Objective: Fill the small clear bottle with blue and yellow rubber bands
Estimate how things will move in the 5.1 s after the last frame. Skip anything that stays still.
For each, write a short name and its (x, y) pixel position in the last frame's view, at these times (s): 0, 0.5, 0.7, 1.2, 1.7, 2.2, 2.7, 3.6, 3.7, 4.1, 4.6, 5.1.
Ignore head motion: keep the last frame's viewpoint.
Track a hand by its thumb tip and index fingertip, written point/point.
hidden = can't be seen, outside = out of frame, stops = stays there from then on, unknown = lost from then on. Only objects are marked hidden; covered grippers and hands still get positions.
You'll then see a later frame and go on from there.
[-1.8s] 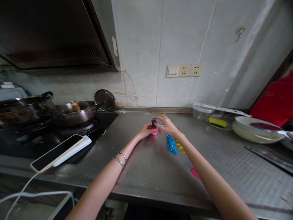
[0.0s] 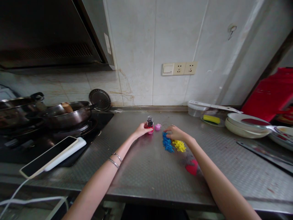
pinch of blue rubber bands: hidden hidden (164, 134) (165, 131) (165, 125) (153, 114) (154, 117) (153, 119) stops
right hand: (167, 136)/(163, 133) (166, 136)/(163, 135) (166, 135)/(164, 136) (167, 132)/(165, 131) (167, 126)/(166, 126) (156, 114)/(154, 114) (156, 117)/(153, 117) (153, 117)/(153, 117) (150, 116)/(153, 118) (151, 118)/(152, 119) (147, 119)/(147, 118) (164, 121)/(162, 122)

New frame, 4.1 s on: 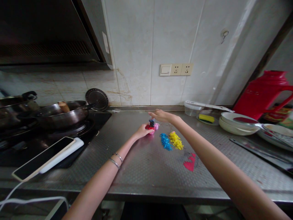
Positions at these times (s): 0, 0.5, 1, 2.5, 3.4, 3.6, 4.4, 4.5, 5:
pinch of blue rubber bands: hidden hidden hidden (165, 144) (165, 145) (165, 145) (162, 125) (159, 119) (151, 117)
right hand: (150, 117)/(151, 118) (146, 118)/(146, 118) (163, 120)/(161, 120) (168, 147)/(165, 144) (168, 145)/(164, 145) (167, 145)/(164, 145) (163, 125)/(161, 125) (161, 119)/(159, 119) (154, 116)/(151, 116)

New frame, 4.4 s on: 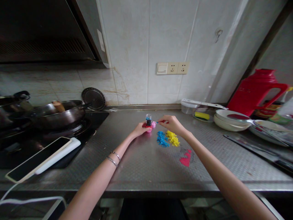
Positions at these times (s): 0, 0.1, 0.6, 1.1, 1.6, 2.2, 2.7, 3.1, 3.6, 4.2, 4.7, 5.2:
pinch of blue rubber bands: (158, 123) (155, 117) (148, 116) (148, 118) hidden hidden hidden hidden hidden hidden hidden hidden
right hand: (160, 123)/(157, 123) (157, 117)/(155, 118) (150, 114)/(147, 115) (164, 118)/(160, 118) (173, 129)/(171, 128) (171, 129)/(170, 130) (165, 120)/(164, 121) (151, 113)/(149, 114) (150, 117)/(150, 118) (146, 125)/(154, 126) (141, 121)/(144, 120) (148, 126)/(149, 126)

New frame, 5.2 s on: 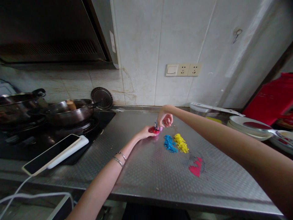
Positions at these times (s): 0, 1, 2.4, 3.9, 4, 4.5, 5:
right hand: (157, 129)/(158, 129) (169, 133)/(166, 135) (163, 106)/(162, 107) (158, 123)/(159, 125) (158, 125)/(159, 128) (166, 136)/(167, 139) (166, 136)/(163, 139)

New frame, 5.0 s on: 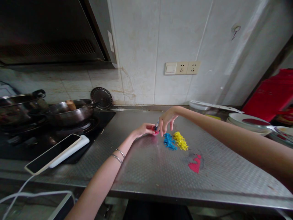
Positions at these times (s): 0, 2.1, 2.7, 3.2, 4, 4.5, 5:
right hand: (164, 134)/(162, 136) (152, 132)/(152, 133) (156, 131)/(158, 131) unknown

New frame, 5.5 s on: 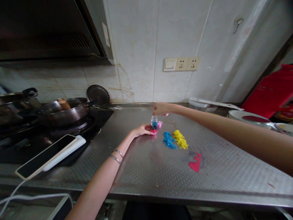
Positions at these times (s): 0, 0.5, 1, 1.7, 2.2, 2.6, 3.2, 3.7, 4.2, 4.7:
right hand: (155, 116)/(157, 117) (158, 130)/(161, 129) (150, 128)/(154, 129) (161, 125)/(160, 125) (159, 131)/(160, 130) (157, 131)/(161, 129) (158, 126)/(160, 126) (162, 117)/(160, 118) (171, 137)/(166, 134) (173, 146)/(166, 138)

